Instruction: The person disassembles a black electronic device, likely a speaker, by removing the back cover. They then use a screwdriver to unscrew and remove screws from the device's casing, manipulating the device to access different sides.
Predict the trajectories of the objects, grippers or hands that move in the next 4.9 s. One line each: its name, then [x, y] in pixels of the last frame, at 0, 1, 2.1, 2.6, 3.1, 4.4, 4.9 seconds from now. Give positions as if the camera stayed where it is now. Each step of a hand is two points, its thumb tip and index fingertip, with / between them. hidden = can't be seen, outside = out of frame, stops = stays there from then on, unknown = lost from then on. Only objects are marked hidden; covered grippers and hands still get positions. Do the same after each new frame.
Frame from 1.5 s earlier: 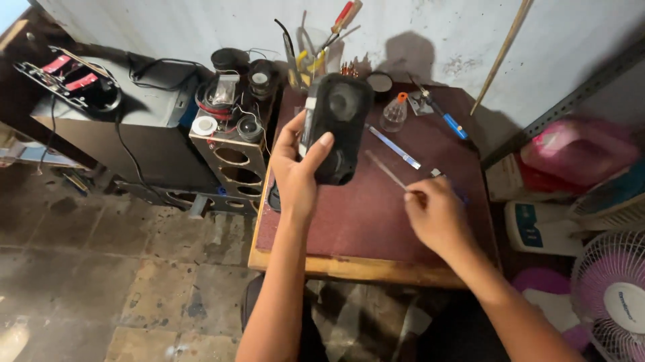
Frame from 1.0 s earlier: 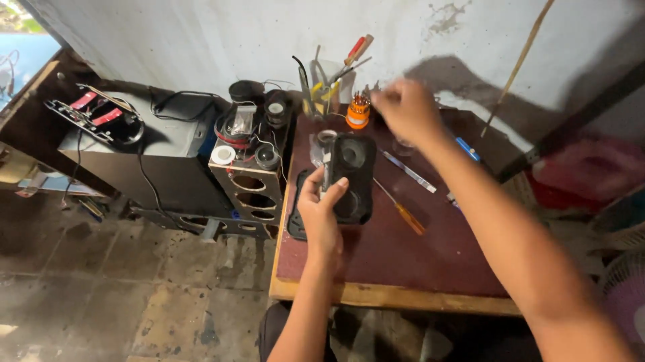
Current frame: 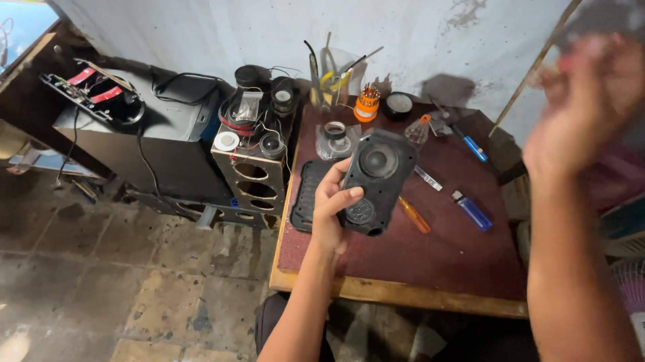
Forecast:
black portable speaker: [377, 181] [421, 202] [415, 203] stops
long red-handled screwdriver: [564, 66] [473, 186] [469, 199] [452, 236] [434, 244] [432, 249] [433, 251]
left hand: [361, 193]/[364, 162] [406, 218]/[400, 179] [391, 215]/[401, 181] [401, 211]/[401, 177] [402, 212]/[403, 182] [400, 213]/[402, 183] [399, 210]/[399, 180]
right hand: [584, 48]/[587, 49] [435, 197]/[445, 176] [420, 204]/[456, 173] [416, 221]/[424, 182] [403, 235]/[417, 182] [395, 242]/[411, 186] [397, 245]/[411, 195]

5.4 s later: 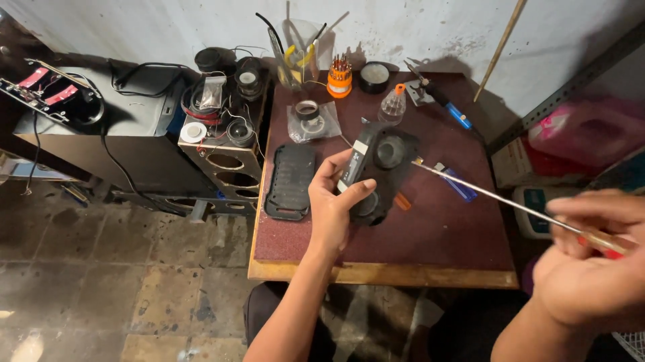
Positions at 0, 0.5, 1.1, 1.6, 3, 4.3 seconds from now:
black portable speaker: [377, 171] [374, 170] [353, 163] [339, 151] [365, 162] [360, 159]
long red-handled screwdriver: [529, 211] [461, 207] [449, 196] [430, 190] [426, 213] [423, 206]
left hand: [371, 183]/[358, 155] [367, 179]/[352, 154] [359, 177]/[332, 149] [347, 174]/[322, 145] [368, 188]/[352, 155] [364, 185]/[346, 153]
right hand: [642, 232]/[558, 203] [495, 201]/[452, 205] [442, 198]/[452, 188] [444, 200]/[432, 186] [435, 221]/[424, 209] [433, 215]/[424, 208]

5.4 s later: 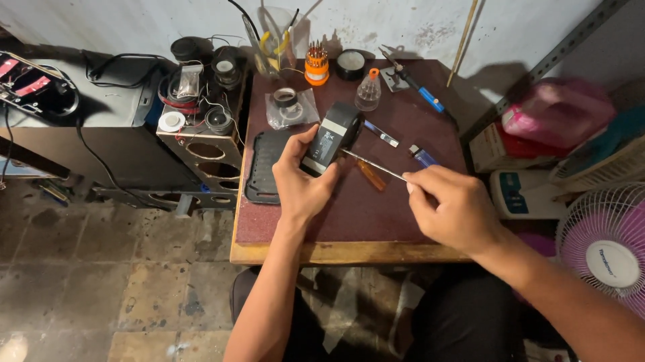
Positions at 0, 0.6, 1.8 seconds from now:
long red-handled screwdriver: [403, 178] [404, 176] [408, 161]
right hand: [412, 184]/[405, 187] [419, 186]/[408, 185] [407, 163]/[426, 161]

